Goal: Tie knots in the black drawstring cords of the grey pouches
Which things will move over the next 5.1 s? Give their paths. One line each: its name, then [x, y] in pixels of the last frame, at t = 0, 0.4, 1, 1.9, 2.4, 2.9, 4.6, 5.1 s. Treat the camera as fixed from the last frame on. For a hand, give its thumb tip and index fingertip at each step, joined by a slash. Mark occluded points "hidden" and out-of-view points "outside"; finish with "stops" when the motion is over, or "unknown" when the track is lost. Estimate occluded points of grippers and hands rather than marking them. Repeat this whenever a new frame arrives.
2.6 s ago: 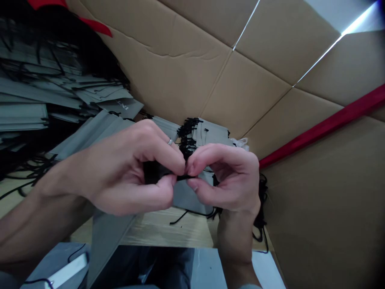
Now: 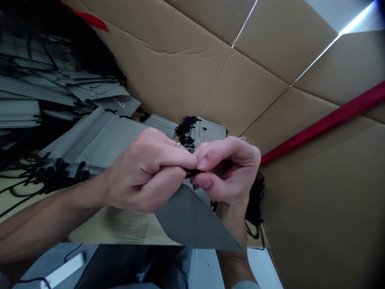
grey pouch with black drawstring: [189, 215] [196, 234] [148, 228] [151, 196] [163, 150] [138, 136] hidden [136, 154]
left hand: [180, 163]/[161, 186] [181, 157]/[160, 189] [178, 152]/[169, 177] unknown
right hand: [187, 189]/[201, 175] [198, 176]/[204, 169] [197, 164]/[204, 156] [213, 151]/[220, 150] [196, 172]/[198, 143] [164, 121]/[177, 120] [163, 134]/[167, 129] [168, 126]/[172, 122]

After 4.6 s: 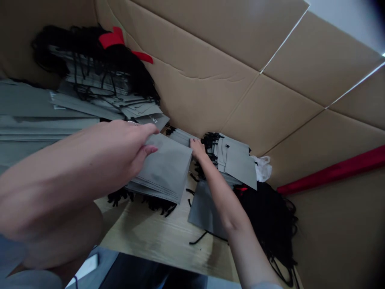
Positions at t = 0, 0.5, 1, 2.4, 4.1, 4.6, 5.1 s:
grey pouch with black drawstring: [180, 137] [183, 139] [236, 146] [233, 218] [176, 270] [218, 219] [236, 224]
right hand: [185, 148]/[189, 143] [190, 140]/[195, 136] [275, 137]/[266, 135] [234, 185]/[260, 177] [171, 217]/[175, 209] [234, 203]/[241, 206] [254, 190]/[262, 188]

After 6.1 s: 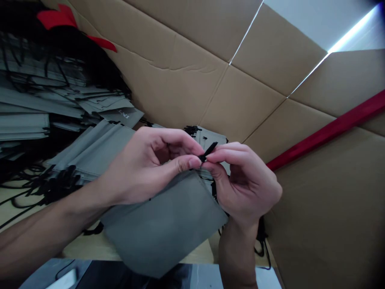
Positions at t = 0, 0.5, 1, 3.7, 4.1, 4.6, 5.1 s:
grey pouch with black drawstring: [164, 221] [180, 201] [182, 207] [186, 200] [183, 197] [177, 210] [181, 199]
left hand: [221, 171]/[207, 161] [207, 161]/[203, 161] [190, 173]/[193, 179] [186, 172]/[203, 170] [195, 161]/[193, 164] [195, 162]/[192, 168] [195, 168]/[194, 170]
right hand: [205, 158]/[206, 163] [207, 163]/[204, 165] [202, 176]/[201, 176] [207, 165]/[206, 165] [204, 163]/[202, 163] [206, 166]/[205, 165] [207, 167]/[204, 171]

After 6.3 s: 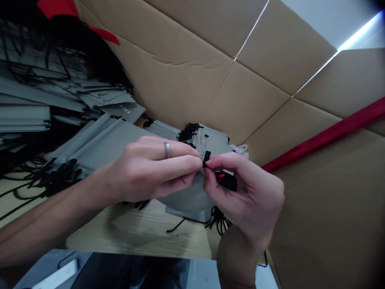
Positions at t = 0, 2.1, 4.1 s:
grey pouch with black drawstring: [183, 193] [149, 212] [132, 224]
left hand: [196, 169]/[197, 170] [179, 180]/[174, 193] unknown
right hand: [212, 167]/[207, 172] [204, 183]/[213, 168] [200, 188]/[204, 175]

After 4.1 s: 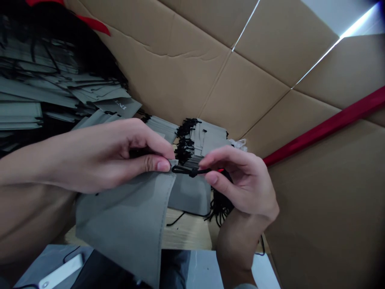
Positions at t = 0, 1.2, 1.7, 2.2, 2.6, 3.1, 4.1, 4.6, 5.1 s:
grey pouch with black drawstring: [126, 218] [115, 235] [127, 221] [149, 205] [167, 197] [155, 206] [157, 189] [159, 181] [160, 206]
right hand: [197, 181]/[200, 168] [178, 179]/[184, 176] [189, 174]/[186, 171] [200, 167]/[206, 187] [203, 174]/[210, 188] [199, 160]/[212, 183] [193, 160]/[191, 160] [194, 165]/[191, 166] [200, 163]/[190, 172]

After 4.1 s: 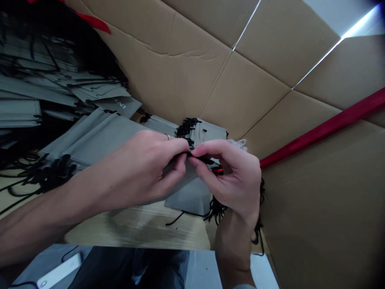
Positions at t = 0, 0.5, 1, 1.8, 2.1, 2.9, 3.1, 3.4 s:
grey pouch with black drawstring: [156, 189] [159, 180] [160, 205] [152, 223] [135, 248] [157, 203] [155, 202] [148, 199]
left hand: [182, 157]/[181, 168] [191, 150]/[178, 172] unknown
right hand: [193, 160]/[191, 160] [194, 165]/[191, 166] [200, 162]/[191, 171] [188, 188]/[205, 172] [200, 188]/[211, 178] [207, 163]/[206, 159] [213, 161]/[206, 158] [212, 160]/[206, 157]

